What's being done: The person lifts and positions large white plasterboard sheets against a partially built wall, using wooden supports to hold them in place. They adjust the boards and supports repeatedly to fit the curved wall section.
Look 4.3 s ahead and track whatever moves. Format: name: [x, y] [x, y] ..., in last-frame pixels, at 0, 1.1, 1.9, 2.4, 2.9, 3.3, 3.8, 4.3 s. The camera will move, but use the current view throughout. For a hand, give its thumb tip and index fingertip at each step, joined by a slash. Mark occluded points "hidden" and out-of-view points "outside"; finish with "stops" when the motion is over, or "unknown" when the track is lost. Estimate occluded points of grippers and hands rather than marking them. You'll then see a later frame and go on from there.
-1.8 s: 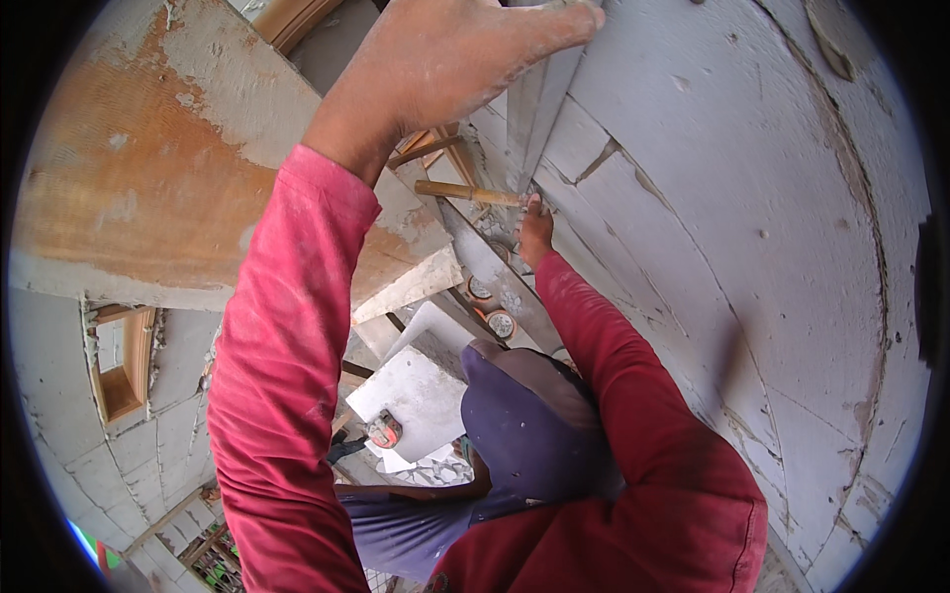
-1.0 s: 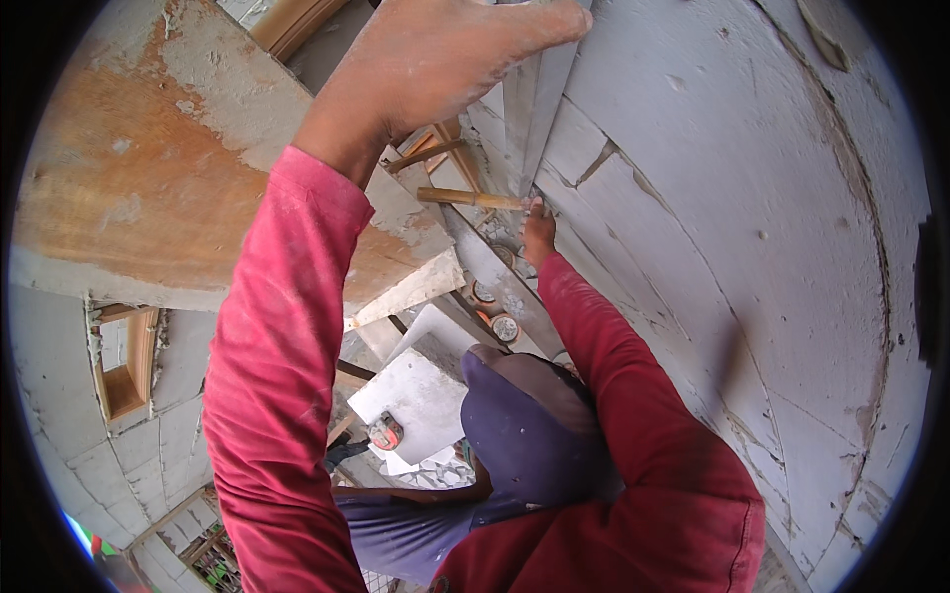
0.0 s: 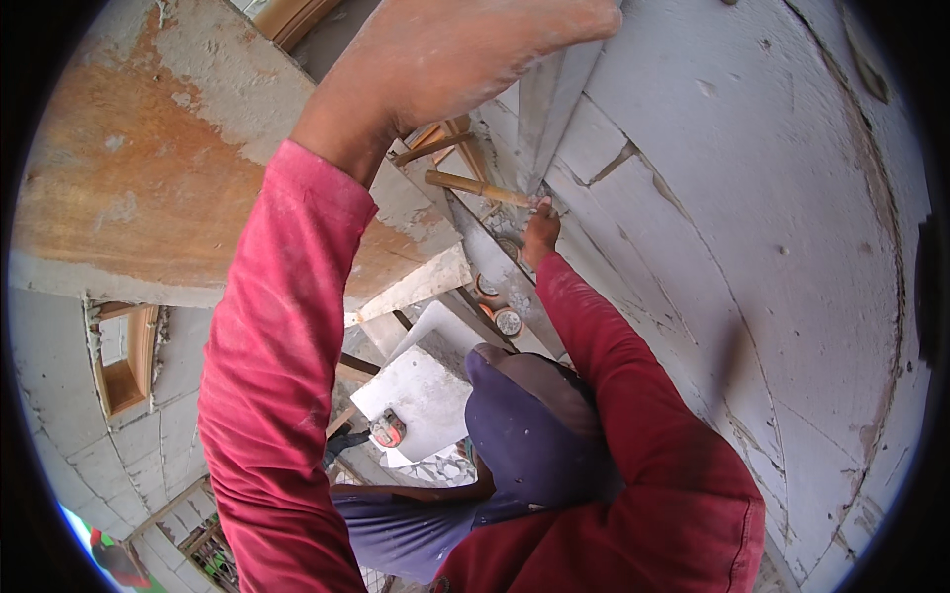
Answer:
wooden-handled claw hammer: [493, 191] [491, 193] [513, 200] [512, 217] [562, 308] [647, 454] [616, 437] hidden
left hand: [639, 28]/outside [625, 19]/[594, 3] [670, 40]/outside [621, 10]/outside [633, 0]/outside [630, 12]/outside [616, 8]/outside [605, 23]/outside
right hand: [546, 197]/[532, 203] [545, 198]/[534, 206] [553, 226]/[537, 224] [568, 233]/[554, 235] [616, 326]/[602, 327] [660, 436]/[680, 428] [608, 442]/[625, 425] [615, 423]/[629, 407]

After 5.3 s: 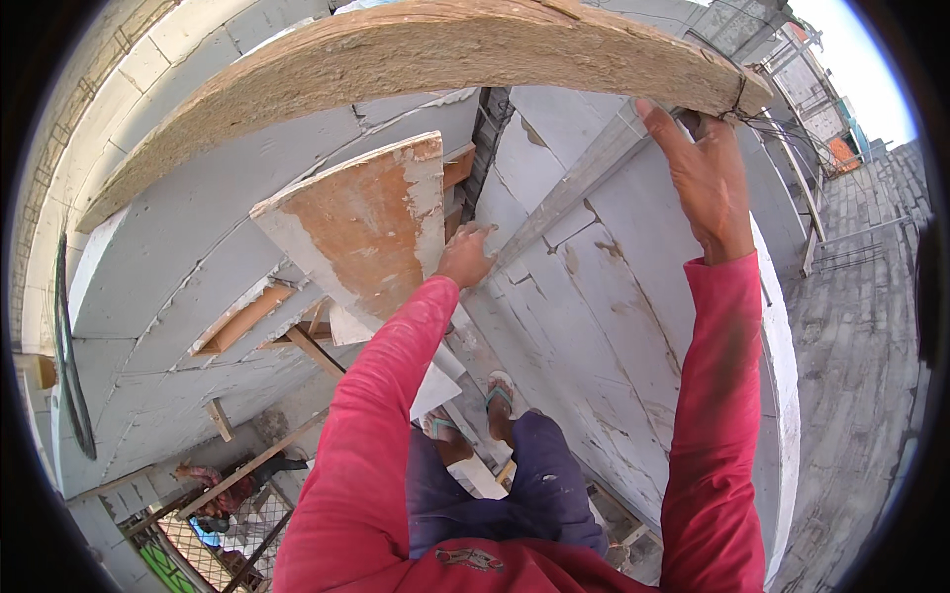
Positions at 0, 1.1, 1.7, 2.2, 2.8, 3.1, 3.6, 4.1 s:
long cement-stained plywood board: [371, 245] [389, 370] [396, 375] [393, 378] [385, 371] [379, 365] [316, 325] hidden
left hand: [493, 254]/[491, 228] [390, 395]/[387, 364] [404, 431]/[412, 403] [392, 433]/[400, 401] [387, 430]/[390, 398] [377, 425]/[373, 396] [272, 362]/[258, 344] unknown
right hand: [643, 104]/[664, 83] [476, 347]/[476, 340] [495, 386]/[498, 385] [482, 387]/[483, 383] [470, 386]/[471, 388] [484, 361]/[485, 352] [539, 430]/[540, 433] [514, 441]/[519, 439]

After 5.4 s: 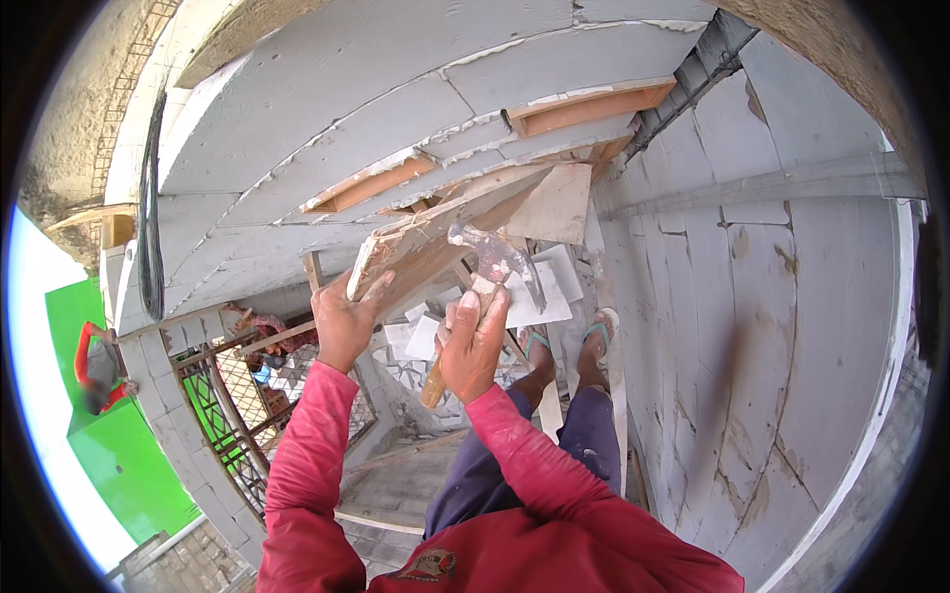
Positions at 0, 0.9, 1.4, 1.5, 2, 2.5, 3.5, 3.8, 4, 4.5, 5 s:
wooden-handled claw hammer: [469, 307] [472, 367] [521, 380] [481, 375] [633, 316] [547, 308] [535, 299] [576, 293] [612, 303] [607, 236] [600, 208]
long cement-stained plywood board: [433, 237] [467, 248] [495, 256] [497, 254] [450, 307] [434, 328] [431, 325] [439, 316] [450, 293] [448, 305] [445, 325]
left hand: [393, 285]/[378, 273] [429, 300]/[415, 286] [453, 308]/[443, 291] [456, 309]/[448, 289] [406, 370]/[435, 346] [429, 384]/[450, 372] [446, 396]/[462, 381] [410, 383]/[428, 360] [379, 360]/[381, 332] [360, 364]/[348, 356] [360, 382]/[355, 375]
right hand: [487, 288]/[496, 272] [516, 323]/[498, 312] [551, 335]/[539, 324] [542, 331]/[529, 319] [598, 320]/[592, 300] [539, 348]/[544, 345] [505, 326]/[504, 317] [573, 303]/[577, 296] [604, 284]/[604, 285] [603, 244]/[611, 231] [591, 217]/[594, 218]

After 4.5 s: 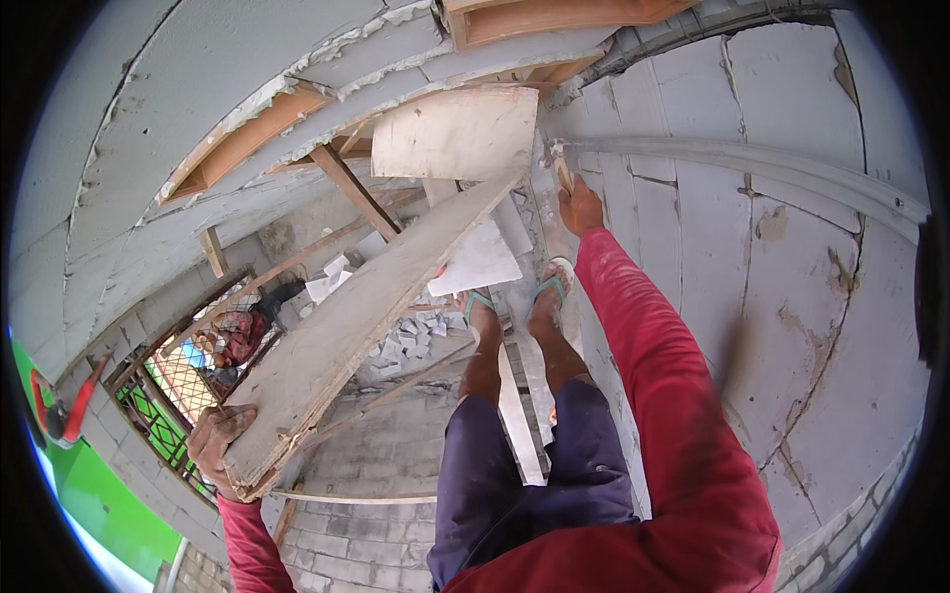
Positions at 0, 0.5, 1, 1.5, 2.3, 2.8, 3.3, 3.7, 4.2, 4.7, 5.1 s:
wooden-handled claw hammer: [566, 178] [553, 142] [528, 136] [494, 143] [514, 141] [522, 141] [490, 149] [523, 145] [519, 140] [519, 140] [525, 130]
long cement-stained plywood board: [364, 311] [364, 337] [352, 344] [302, 369] [373, 348] [377, 342] [320, 378] [384, 349] [389, 344] [386, 348] [374, 352]
left hand: [263, 430]/[247, 417] [273, 448]/[263, 446] [285, 453]/[275, 458] [288, 444]/[286, 442] [307, 472]/[293, 474] [307, 470]/[297, 475] [317, 454]/[311, 459] [330, 482]/[324, 479] [329, 494]/[325, 488] [329, 491]/[327, 485] [325, 475]/[320, 476]
right hand: [561, 188]/[570, 171] [542, 153]/[545, 153] [522, 150]/[524, 149] [496, 165]/[502, 164] [519, 164]/[508, 170] [527, 166]/[523, 171] [499, 176]/[499, 180] [523, 172]/[514, 179] [526, 170]/[530, 173] [523, 169]/[528, 172] [529, 162]/[533, 163]

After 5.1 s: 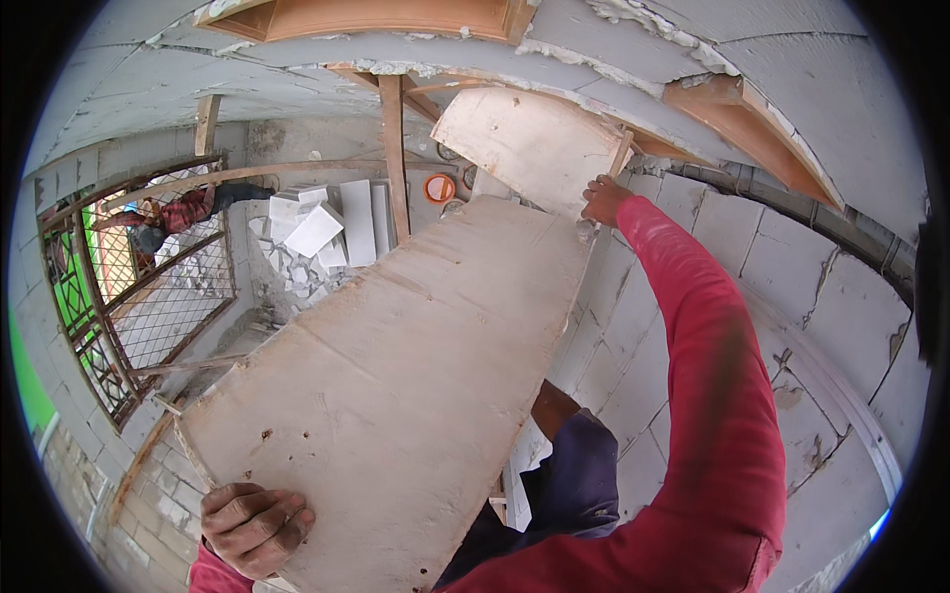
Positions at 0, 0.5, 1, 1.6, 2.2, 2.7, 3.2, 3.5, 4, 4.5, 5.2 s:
wooden-handled claw hammer: [607, 184] [614, 195] [604, 184] [550, 181] [645, 369] [596, 391] [533, 245] [549, 219] [658, 357] [649, 360] [638, 365]
long cement-stained plywood board: [408, 378] [413, 374] [385, 399] [342, 432] [521, 443] [761, 536] [759, 340] [746, 378] [687, 484] hidden hidden
left hand: [304, 518]/[302, 522] [310, 518]/[312, 523] [319, 517]/[327, 513] [351, 521]/[351, 516] [402, 513]/[423, 516] [702, 567]/[789, 544] [739, 374]/[773, 311] [717, 409]/[750, 379] [646, 503]/[692, 510] unknown
right hand: [594, 215]/[596, 218] [595, 222]/[592, 225] [596, 223]/[594, 224] [538, 219]/[538, 213] [619, 338]/[621, 321] [581, 392]/[587, 378] [529, 227]/[528, 231] [529, 242]/[532, 238] [627, 368]/[667, 331] unknown

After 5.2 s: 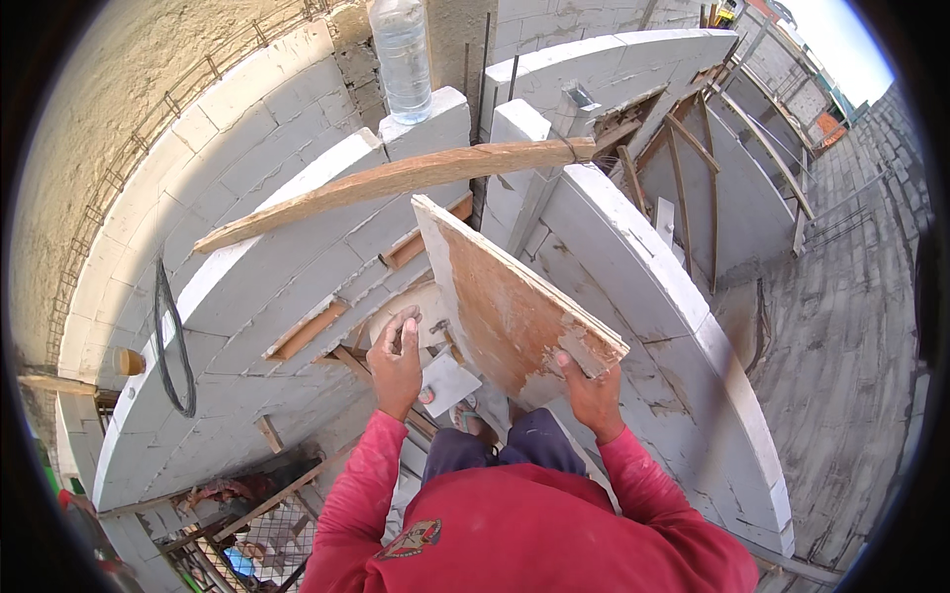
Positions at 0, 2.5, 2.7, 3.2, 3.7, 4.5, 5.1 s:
long cement-stained plywood board: [502, 314] [718, 74] [694, 60] [655, 43] [625, 37] [611, 52] [609, 47]
left hand: [405, 321]/[407, 310] [537, 174]/[495, 164] [537, 173]/[497, 161] [538, 176]/[501, 161] [538, 175]/[502, 159] [539, 181]/[504, 164] [541, 194]/[508, 177]
right hand: [557, 355]/[564, 333] [819, 54]/[833, 42] [795, 48]/[811, 36] [757, 33]/[776, 23] [735, 23]/[755, 15] [719, 15]/[741, 11] [710, 9]/[732, 6]

